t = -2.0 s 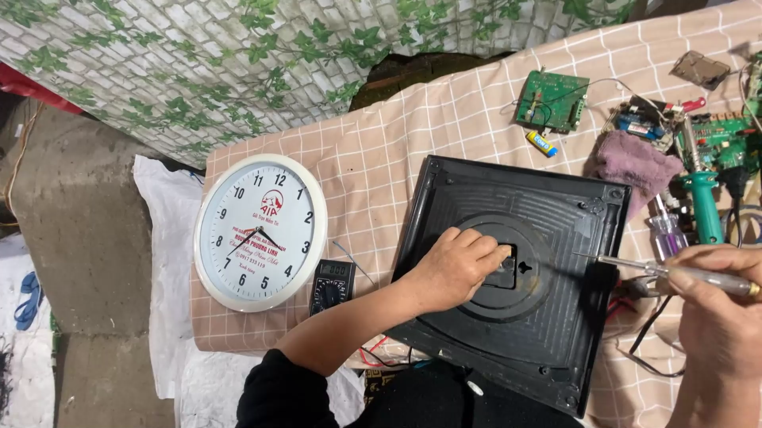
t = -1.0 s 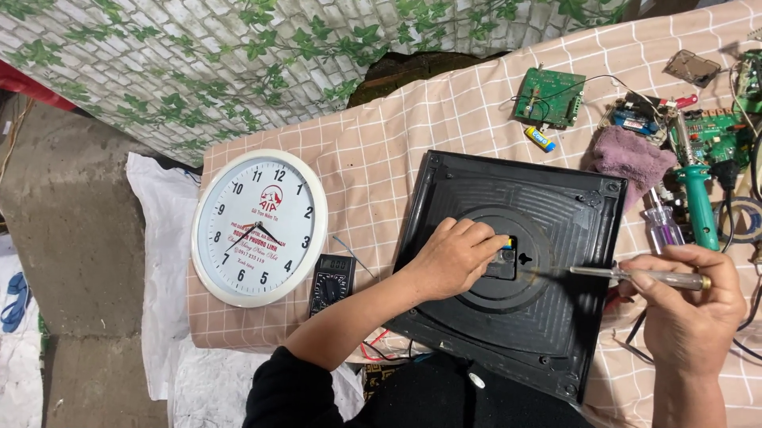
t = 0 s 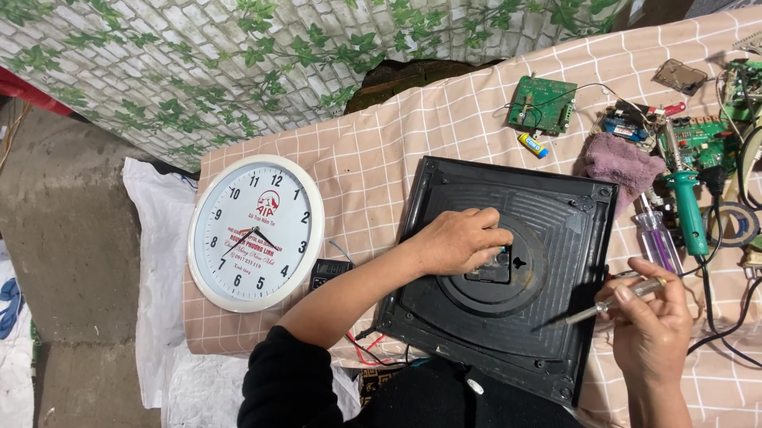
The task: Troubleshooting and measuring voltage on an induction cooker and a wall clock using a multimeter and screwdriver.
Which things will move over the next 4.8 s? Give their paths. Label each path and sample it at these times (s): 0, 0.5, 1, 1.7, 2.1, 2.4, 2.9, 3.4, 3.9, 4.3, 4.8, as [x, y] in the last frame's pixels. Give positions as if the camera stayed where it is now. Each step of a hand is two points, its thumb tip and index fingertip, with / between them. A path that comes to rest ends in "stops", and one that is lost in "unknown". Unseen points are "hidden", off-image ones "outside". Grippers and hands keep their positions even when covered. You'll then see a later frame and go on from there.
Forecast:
clear-handled screwdriver with brass cap: [601, 306] [598, 306] [600, 301] [522, 271] [519, 269] [521, 269] [590, 262] [639, 281] [565, 259] [553, 257] [551, 256]
left hand: [492, 251]/[503, 242] [498, 255]/[509, 238] [487, 248]/[502, 233] [456, 271]/[462, 243] [454, 271]/[463, 244] [479, 264]/[483, 236] [489, 251]/[490, 236] [486, 246]/[491, 234] [486, 243]/[489, 235] [485, 245]/[490, 233] [481, 249]/[490, 234]
right hand: [618, 292]/[635, 265] [602, 291]/[619, 263] [605, 288]/[618, 263] [516, 283]/[510, 250] [512, 282]/[506, 248] [515, 285]/[504, 248] [568, 270]/[552, 246] [648, 256]/[619, 255] [579, 256]/[574, 251] [560, 258]/[560, 254] [556, 252]/[555, 251]

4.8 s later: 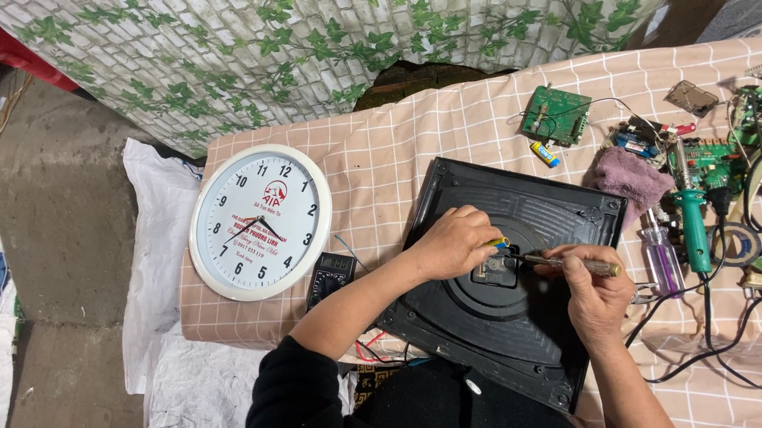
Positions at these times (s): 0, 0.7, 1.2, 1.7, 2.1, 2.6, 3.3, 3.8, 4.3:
clear-handled screwdriver with brass cap: [564, 263] [565, 263] [562, 266] [561, 268] [565, 270] [583, 272] [573, 287] [603, 282] [588, 308]
blue and yellow AA battery: [497, 243] [507, 251] [510, 257] [513, 261] [516, 263] [519, 265] [520, 265] [513, 273] [518, 276]
left hand: [492, 252]/[501, 237] [489, 254]/[504, 247] [483, 259]/[505, 248] [478, 256]/[478, 266] [480, 262]/[480, 267] [477, 264]/[477, 268] [472, 266]/[476, 272] [474, 265]/[501, 245] [471, 263]/[507, 250]
right hand: [571, 259]/[569, 258] [571, 256]/[565, 259] [571, 258]/[563, 263] [571, 268]/[561, 266] [578, 270]/[568, 265] [599, 264]/[590, 274] [554, 274]/[561, 289] [610, 267]/[603, 277] [568, 302]/[561, 275]

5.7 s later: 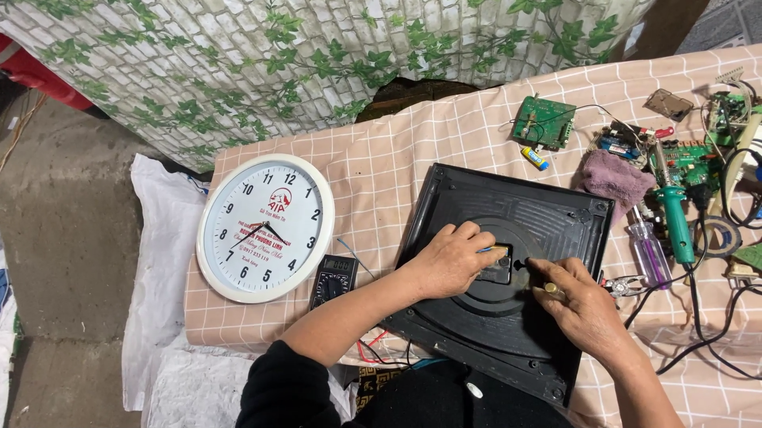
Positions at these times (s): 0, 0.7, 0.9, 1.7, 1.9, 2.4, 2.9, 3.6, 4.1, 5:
square wall clock with red-brown frame and black back: [497, 275] [497, 275] [496, 272] [495, 273] [500, 260] [488, 244] [481, 156] [469, 231] [460, 245] [461, 250]
clear-handled screwdriver with brass cap: [551, 289] [604, 279] [613, 284] [610, 284] [640, 283] [678, 200] [678, 141] [608, 206] [573, 225] [567, 231]
blue and yellow AA battery: [489, 250] [450, 274] stops
left hand: [480, 264]/[505, 249] [423, 247]/[433, 214] [408, 269]/[403, 234] [410, 254]/[415, 240] [399, 248]/[397, 222] [298, 287]/[346, 192] [359, 193]/[324, 223] [392, 226]/[363, 200] [390, 239]/[365, 215] [390, 251]/[371, 216]
right hand: [539, 293]/[530, 262] [586, 284]/[590, 258] [595, 287]/[606, 262] [593, 299]/[603, 261] [604, 286]/[626, 241] [617, 217]/[608, 186] [662, 147]/[648, 154] [573, 206]/[602, 225] [541, 230]/[572, 219] [538, 240]/[573, 224]

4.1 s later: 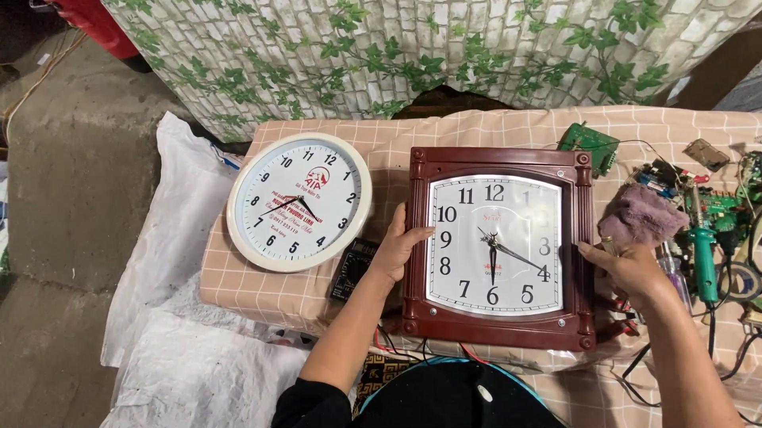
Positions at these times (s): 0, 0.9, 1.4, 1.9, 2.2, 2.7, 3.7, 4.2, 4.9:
square wall clock with red-brown frame and black back: [498, 246] [497, 251] [497, 251] [500, 236] [551, 213] [569, 290] [561, 264] [507, 209] [478, 247]
clear-handled screwdriver with brass cap: [610, 246] [603, 251] [603, 250] [632, 238] [667, 250] [697, 211] [674, 230] [663, 241] [682, 249]
left hand: [431, 229]/[404, 204] [428, 241]/[410, 206] [428, 241]/[411, 205] [425, 240]/[399, 197] [439, 271]/[432, 230] [465, 311]/[467, 318] [439, 283]/[451, 262] [425, 221]/[408, 185] [411, 243]/[385, 217]
right hand: [580, 245]/[607, 242] [576, 253]/[608, 246] [579, 253]/[600, 248] [597, 241]/[609, 246] [667, 206]/[658, 212] [703, 222]/[649, 205] [699, 242]/[660, 196] [707, 176]/[651, 170] [748, 199]/[671, 211]

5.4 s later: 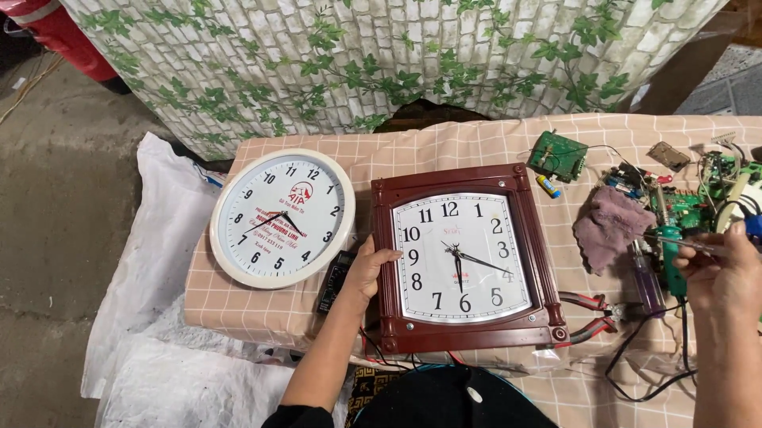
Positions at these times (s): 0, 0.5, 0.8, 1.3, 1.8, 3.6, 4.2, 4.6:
clear-handled screwdriver with brass cap: [688, 244] [640, 255] [639, 268] hidden hidden [659, 267] stops
purple cloth: [611, 226] [611, 226] [611, 226] [611, 226] [611, 214] [582, 210] stops
roll of black electrical tape: [709, 275] [709, 275] [709, 275] [709, 275] [709, 275] [709, 275] [704, 271] [715, 259]
left hand: [400, 254]/[370, 238] [400, 254]/[369, 241] [400, 255]/[379, 234] [402, 253]/[370, 240] [403, 255]/[373, 239] [401, 260]/[395, 238] [401, 257]/[393, 239] [394, 249]/[376, 229]
right hand: [740, 224]/[705, 236] [627, 286]/[629, 271] [620, 281]/[633, 257] [637, 293]/[649, 265] [618, 232]/[619, 219] [740, 251]/[745, 253] [696, 294]/[702, 276] [717, 270]/[718, 262]

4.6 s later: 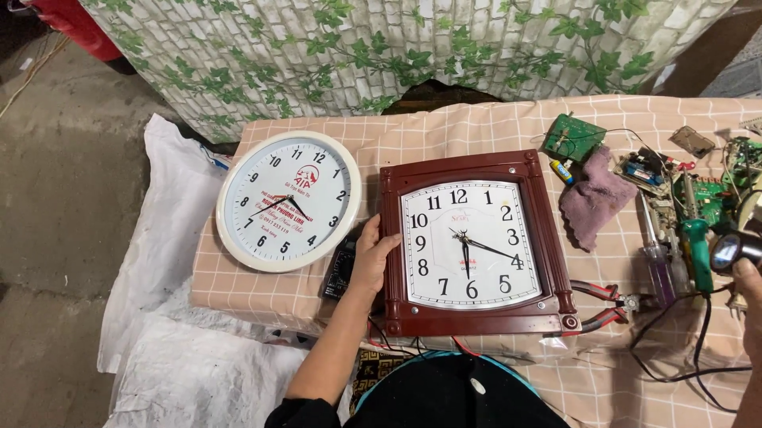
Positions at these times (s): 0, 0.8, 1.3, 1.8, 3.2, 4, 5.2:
roll of black electrical tape: [736, 252] [571, 279] [489, 283] [477, 270] [476, 291] [468, 278] [473, 288]
left hand: [398, 236]/[381, 214] [440, 269]/[432, 234] [473, 276]/[487, 259] [468, 276]/[474, 261] [480, 293]/[480, 269] [478, 262]/[482, 257] [479, 269]/[479, 270]
right hand: [736, 262]/[739, 255] [599, 289]/[585, 284] [513, 271]/[496, 277] [509, 286]/[508, 270] [510, 292]/[507, 291] [503, 292]/[502, 296] [499, 299]/[501, 281]

